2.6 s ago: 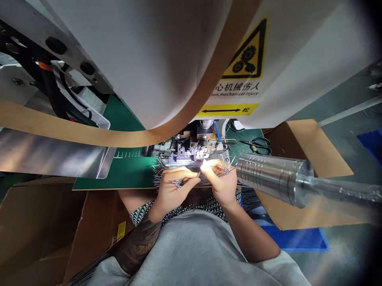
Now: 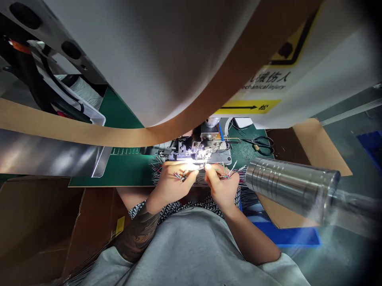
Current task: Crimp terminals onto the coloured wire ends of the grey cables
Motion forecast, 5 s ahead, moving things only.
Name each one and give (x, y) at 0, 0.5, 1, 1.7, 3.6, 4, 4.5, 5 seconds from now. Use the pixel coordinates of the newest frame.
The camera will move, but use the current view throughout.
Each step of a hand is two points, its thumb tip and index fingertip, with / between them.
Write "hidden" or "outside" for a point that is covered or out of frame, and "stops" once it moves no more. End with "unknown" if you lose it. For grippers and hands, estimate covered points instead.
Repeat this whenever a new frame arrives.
bunch of grey cables with coloured wire ends: (181, 176) (181, 171) (181, 170) (184, 170) (184, 167) (181, 173) (179, 181) (177, 187)
bunch of grey cables with crimped terminals: (226, 174) (223, 164) (223, 168) (225, 162) (224, 160) (224, 169) (225, 174) (227, 175)
left hand: (198, 169)/(196, 180) (196, 166)/(197, 174) (195, 165)/(195, 175) (199, 167)/(196, 177) (198, 163)/(193, 172) (195, 169)/(193, 176) (198, 176)/(196, 181) (196, 176)/(198, 182)
right hand: (204, 164)/(208, 181) (201, 158)/(205, 169) (201, 160)/(204, 173) (201, 158)/(212, 175) (201, 158)/(211, 173) (198, 164)/(201, 177) (200, 167)/(198, 176) (203, 170)/(200, 181)

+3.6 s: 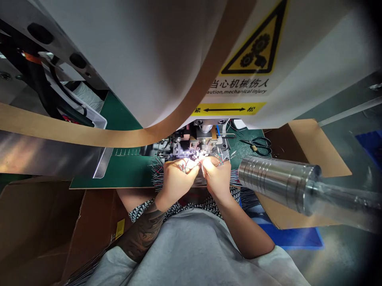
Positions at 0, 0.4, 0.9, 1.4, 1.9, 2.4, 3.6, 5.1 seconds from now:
bunch of grey cables with coloured wire ends: (183, 168) (180, 174) (178, 181) (176, 187) (178, 188) (179, 188) (172, 174) (165, 177)
bunch of grey cables with crimped terminals: (222, 160) (222, 169) (223, 174) (224, 175) (221, 172) (222, 173) (219, 168) (226, 172)
left hand: (197, 164)/(191, 173) (194, 169)/(192, 177) (196, 176)/(194, 181) (195, 176)/(196, 182) (196, 176)/(198, 182) (195, 177)/(198, 182) (184, 174)/(181, 173) (184, 170)/(184, 177)
right hand: (199, 159)/(209, 173) (196, 165)/(200, 177) (198, 167)/(196, 176) (201, 170)/(198, 181) (198, 167)/(195, 168) (201, 169)/(201, 176) (212, 166)/(199, 172) (202, 167)/(200, 168)

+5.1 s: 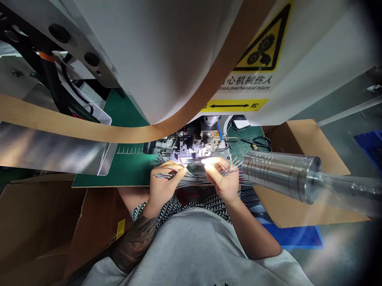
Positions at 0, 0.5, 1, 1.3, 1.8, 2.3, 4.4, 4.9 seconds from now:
bunch of grey cables with coloured wire ends: (167, 175) (180, 181) (177, 181) (185, 187) (179, 181) (180, 179) (182, 174) (182, 174)
bunch of grey cables with crimped terminals: (227, 170) (223, 171) (220, 167) (220, 168) (222, 170) (219, 169) hidden (227, 171)
left hand: (186, 168)/(186, 175) (201, 177)/(198, 181) (194, 172)/(191, 184) (203, 180)/(194, 192) (196, 173)/(193, 181) (198, 171)/(198, 178) (199, 164)/(199, 176) (200, 169)/(197, 180)
right hand: (204, 165)/(202, 165) (198, 167)/(203, 170) (199, 166)/(201, 172) (194, 168)/(199, 173) (200, 167)/(203, 172) (194, 170)/(199, 176) unknown

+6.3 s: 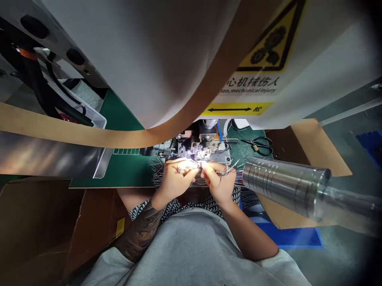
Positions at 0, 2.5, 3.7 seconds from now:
bunch of grey cables with coloured wire ends: (181, 170) (184, 167) (179, 184)
bunch of grey cables with crimped terminals: (225, 172) (223, 161) (224, 177)
left hand: (197, 167)/(194, 177) (198, 163)/(189, 174) (198, 179)/(196, 186)
right hand: (202, 162)/(204, 179) (199, 156)/(212, 170) (198, 172)/(194, 179)

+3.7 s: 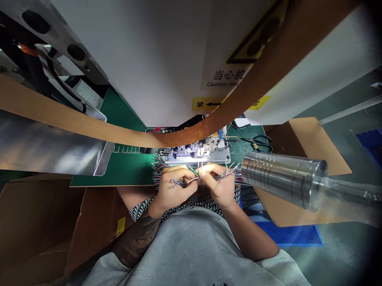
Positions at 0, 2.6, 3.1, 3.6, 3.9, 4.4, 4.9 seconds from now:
bunch of grey cables with coloured wire ends: (178, 182) (176, 176) (178, 177) (179, 175) (178, 175) (178, 173) (180, 169)
bunch of grey cables with crimped terminals: (223, 174) (223, 164) (223, 162) (222, 160) (222, 158) (225, 170) hidden
left hand: (197, 177)/(196, 183) (191, 170)/(191, 176) (195, 169)/(196, 175) (196, 165)/(191, 177) (195, 165)/(190, 178) (196, 169)/(189, 180) (197, 164)/(188, 176)
right hand: (198, 170)/(194, 176) (199, 162)/(206, 174) unknown

